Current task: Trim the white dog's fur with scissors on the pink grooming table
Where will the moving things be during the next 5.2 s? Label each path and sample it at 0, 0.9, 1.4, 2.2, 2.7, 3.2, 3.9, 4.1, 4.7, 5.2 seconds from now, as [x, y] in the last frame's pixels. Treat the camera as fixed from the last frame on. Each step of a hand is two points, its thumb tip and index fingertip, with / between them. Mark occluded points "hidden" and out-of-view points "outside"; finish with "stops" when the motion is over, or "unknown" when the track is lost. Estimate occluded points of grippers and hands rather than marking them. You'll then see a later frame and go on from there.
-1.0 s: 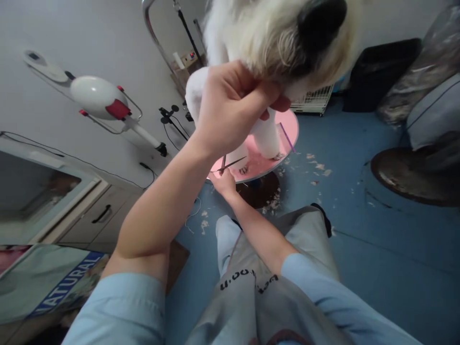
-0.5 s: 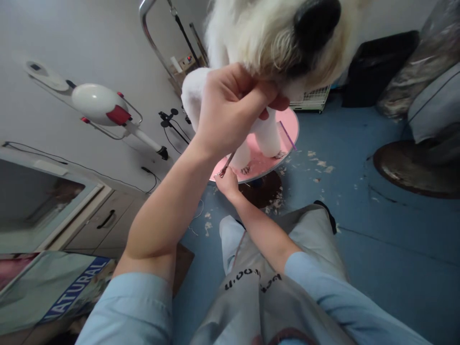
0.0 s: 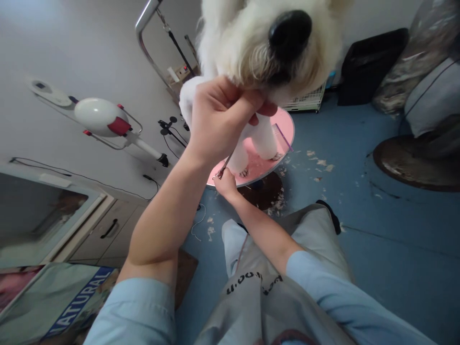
metal grooming scissors: [225, 167] [230, 173] [228, 169] [246, 168] [249, 162] [265, 165] [300, 187] [258, 160] [264, 162] [259, 166]
purple grooming comb: [281, 136] [281, 136] [281, 136] [281, 136] [281, 136] [281, 136] [272, 173] [287, 154] [296, 162] [291, 162]
left hand: [261, 88]/[267, 107] [264, 98]/[274, 112] [269, 96]/[271, 113] [267, 106]/[257, 125] [279, 99]/[259, 118] [271, 104]/[258, 128] [267, 112]/[257, 132] [282, 105]/[263, 131] [278, 106]/[257, 137] [273, 107]/[257, 136]
right hand: [214, 176]/[218, 174] [217, 182]/[221, 181] [222, 178]/[225, 175] [244, 187]/[242, 181] [257, 182]/[257, 180] [270, 174]/[274, 177] [286, 189]/[283, 189] [264, 171]/[268, 174] [266, 167]/[271, 175] [264, 171]/[267, 176]

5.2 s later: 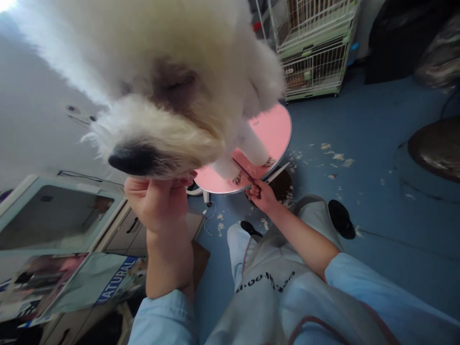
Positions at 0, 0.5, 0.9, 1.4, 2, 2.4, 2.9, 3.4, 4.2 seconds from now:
metal grooming scissors: [248, 174] [249, 175] [257, 173] [255, 174] [252, 177] [251, 179] [252, 182] [262, 178] [247, 176]
purple grooming comb: [277, 172] [276, 175] [279, 180] [278, 182] [277, 184] [279, 182] [278, 188] [285, 190] [276, 176]
left hand: [173, 165]/[181, 183] [166, 170]/[177, 179] [164, 173]/[177, 180] [164, 170]/[180, 181] [161, 173]/[175, 181] [160, 174]/[175, 180] [159, 173]/[174, 180] [153, 175]/[173, 183] [173, 169]/[178, 181]
right hand: [252, 180]/[256, 185] [253, 182]/[255, 182] [258, 181]/[259, 181] [258, 182]/[261, 185] [259, 185]/[261, 188] [256, 188]/[260, 192] [259, 189]/[261, 191] [265, 190]/[265, 190] [255, 182]/[258, 185]

